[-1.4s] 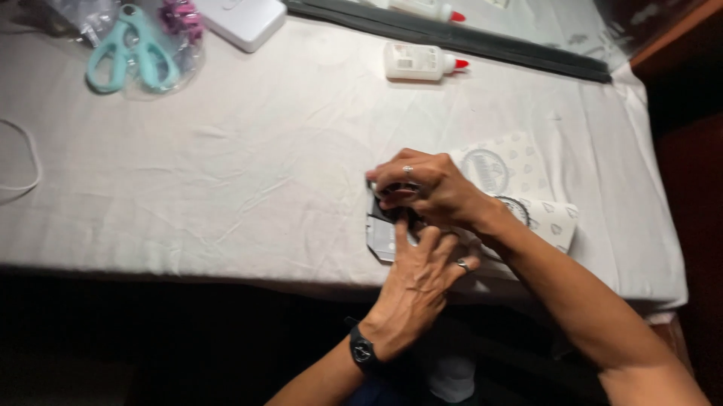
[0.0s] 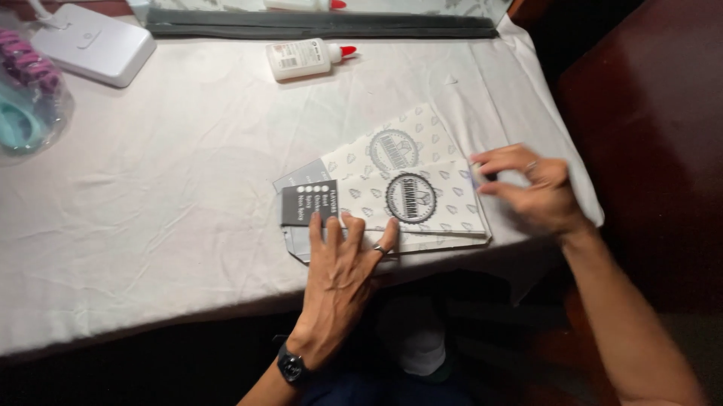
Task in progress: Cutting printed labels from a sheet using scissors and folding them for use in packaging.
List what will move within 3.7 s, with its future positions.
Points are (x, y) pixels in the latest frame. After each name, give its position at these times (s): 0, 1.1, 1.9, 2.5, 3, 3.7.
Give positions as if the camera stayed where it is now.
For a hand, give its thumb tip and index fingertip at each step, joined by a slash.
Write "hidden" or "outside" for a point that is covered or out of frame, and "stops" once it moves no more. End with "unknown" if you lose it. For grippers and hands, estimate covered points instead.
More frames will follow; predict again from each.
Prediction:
folded shawarma wrapper with black flavor panel: (386, 203) (380, 201) (395, 198) (207, 158) (175, 210) (175, 210)
small round white jar with dark top: (480, 176) (394, 168) (534, 202) (535, 198) stops
unfolded shawarma wrapper sheet with grey print: (386, 167) (386, 167) (386, 167) (386, 167) (393, 190) (389, 184)
left hand: (371, 267)/(396, 218) (405, 282)/(406, 215) (348, 241)/(396, 217) (152, 186)/(139, 171) (297, 254)/(284, 223) (330, 258)/(326, 246)
right hand: (479, 195)/(480, 174) (380, 189)/(372, 172) (513, 212)/(523, 202) (518, 205)/(530, 188) (443, 248)/(449, 240) (442, 243)/(441, 236)

